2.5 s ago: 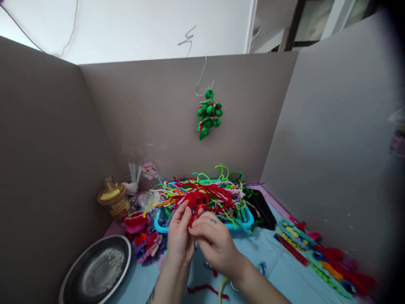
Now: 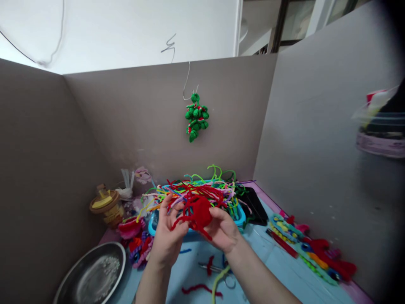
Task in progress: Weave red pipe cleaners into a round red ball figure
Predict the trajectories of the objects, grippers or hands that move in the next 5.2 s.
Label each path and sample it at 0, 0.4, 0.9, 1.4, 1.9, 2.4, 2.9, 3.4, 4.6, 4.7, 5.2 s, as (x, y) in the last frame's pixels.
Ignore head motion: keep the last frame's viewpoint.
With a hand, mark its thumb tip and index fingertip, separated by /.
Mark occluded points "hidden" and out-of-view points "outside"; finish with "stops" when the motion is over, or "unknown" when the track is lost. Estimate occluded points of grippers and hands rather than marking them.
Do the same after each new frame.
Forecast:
red woven pipe cleaner ball: (198, 212) (197, 215) (195, 227) (198, 238) (192, 215) (196, 225) (195, 224) (193, 212) (194, 229) (195, 228) (198, 217)
left hand: (189, 223)/(171, 194) (187, 222)/(182, 203) (181, 223)/(179, 209) (187, 227)/(189, 214) (177, 213)/(177, 206) (181, 221)/(184, 204) (180, 217)/(183, 204) (190, 215)/(182, 203) (197, 231)/(193, 210) (195, 229)/(191, 206) (184, 213)/(186, 208)
right hand: (207, 212)/(201, 204) (207, 212)/(198, 202) (203, 227)/(197, 205) (207, 237)/(195, 208) (199, 219)/(201, 192) (201, 232)/(203, 188) (198, 229)/(200, 194) (199, 211)/(202, 196) (201, 217)/(206, 220) (201, 215)/(204, 218) (203, 207)/(195, 207)

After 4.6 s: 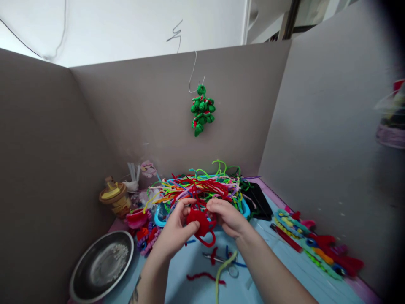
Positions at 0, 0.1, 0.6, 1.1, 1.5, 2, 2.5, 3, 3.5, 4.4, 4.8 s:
red woven pipe cleaner ball: (199, 220) (200, 220) (203, 210) (199, 210) (204, 203) (199, 203) (209, 211) (198, 203) (196, 196) (194, 230) (189, 215)
left hand: (202, 222)/(198, 203) (200, 220)/(196, 199) (189, 205)/(191, 200) (188, 207)/(186, 203) (206, 215)/(189, 192) (201, 214)/(193, 192) (208, 220)/(209, 208) (192, 210)/(195, 204) (192, 207)/(184, 193) unknown
right hand: (206, 209)/(210, 213) (206, 208)/(209, 211) (208, 201)/(200, 200) (204, 204)/(198, 200) (207, 200)/(202, 196) (208, 203)/(205, 195) (216, 197)/(214, 201) (207, 206)/(204, 208) (209, 205)/(203, 207) (200, 220)/(196, 223) (204, 212)/(195, 211)

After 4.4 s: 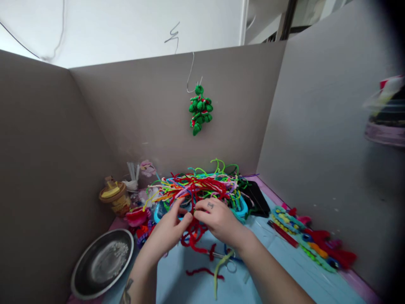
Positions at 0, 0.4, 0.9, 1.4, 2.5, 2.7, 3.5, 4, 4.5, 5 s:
red woven pipe cleaner ball: (193, 226) (188, 212) (190, 203) (191, 207) (187, 215) (188, 216) (181, 207) (184, 208) (192, 215) (194, 221)
right hand: (199, 217)/(194, 220) (203, 209)/(194, 208) (203, 204)/(200, 205) (205, 209)/(198, 209) (199, 217)/(191, 215) (199, 217)/(194, 220) (201, 214)/(203, 222) (206, 218)/(205, 197) (201, 210)/(200, 213) (202, 216)/(200, 218)

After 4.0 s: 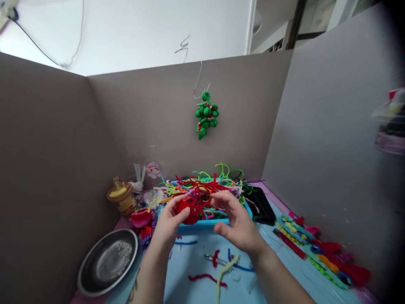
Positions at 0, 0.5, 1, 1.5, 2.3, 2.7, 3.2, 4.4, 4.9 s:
red woven pipe cleaner ball: (189, 210) (196, 218) (198, 224) (195, 224) (194, 203) (199, 208) (198, 212) (198, 204) (199, 207)
left hand: (191, 208)/(188, 196) (198, 215)/(194, 207) (201, 226)/(195, 213) (198, 233)/(204, 220) (197, 208)/(186, 192) (203, 212)/(198, 198) (208, 221)/(200, 201) (200, 210)/(190, 197) (210, 220)/(199, 197)
right hand: (211, 221)/(210, 200) (206, 214)/(205, 216) (207, 219)/(204, 221) (205, 230)/(206, 231) (204, 210)/(205, 212) (208, 208)/(210, 210) (206, 205)/(208, 210) (206, 209)/(208, 214) (209, 207)/(211, 205)

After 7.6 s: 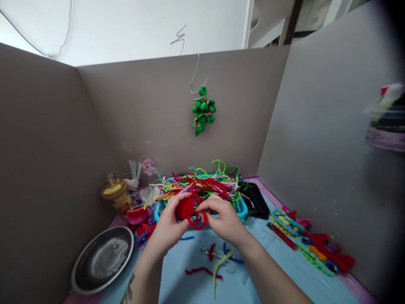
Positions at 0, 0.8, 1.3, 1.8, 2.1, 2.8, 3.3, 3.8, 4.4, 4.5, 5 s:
red woven pipe cleaner ball: (187, 209) (186, 204) (178, 202) (185, 206) (190, 209) (182, 204) (179, 202) (185, 205) (191, 202) stops
right hand: (204, 212)/(196, 213) (199, 210)/(196, 212) (192, 231)/(194, 232) (201, 208)/(196, 203) (203, 208)/(198, 209) (193, 222)/(186, 204) (189, 220)/(185, 222) (207, 203)/(195, 210) (205, 205)/(200, 205) (205, 204)/(203, 205) (205, 204)/(205, 207)

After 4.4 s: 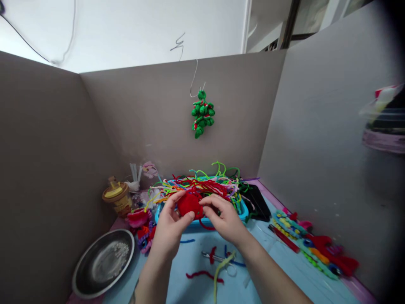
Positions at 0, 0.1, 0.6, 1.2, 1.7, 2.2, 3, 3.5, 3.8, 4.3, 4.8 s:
red woven pipe cleaner ball: (190, 205) (189, 205) (192, 205) (193, 206) (193, 206) (188, 206) (196, 204) (202, 195) (203, 194) (198, 197) (204, 199)
left hand: (194, 211)/(184, 193) (193, 210)/(183, 193) (196, 210)/(185, 194) (197, 211)/(187, 194) (199, 216)/(191, 196) (194, 210)/(185, 196) (196, 210)/(190, 197) (192, 207)/(185, 197) (201, 212)/(198, 207) (199, 209)/(197, 210) (198, 210)/(199, 219)
right hand: (205, 208)/(200, 208) (205, 206)/(203, 208) (205, 207)/(205, 210) (205, 206)/(202, 204) (203, 212)/(204, 214) (209, 212)/(206, 216) (204, 204)/(204, 209) (212, 196)/(214, 201) (211, 196)/(211, 197) (209, 198)/(210, 198) (209, 196)/(208, 193)

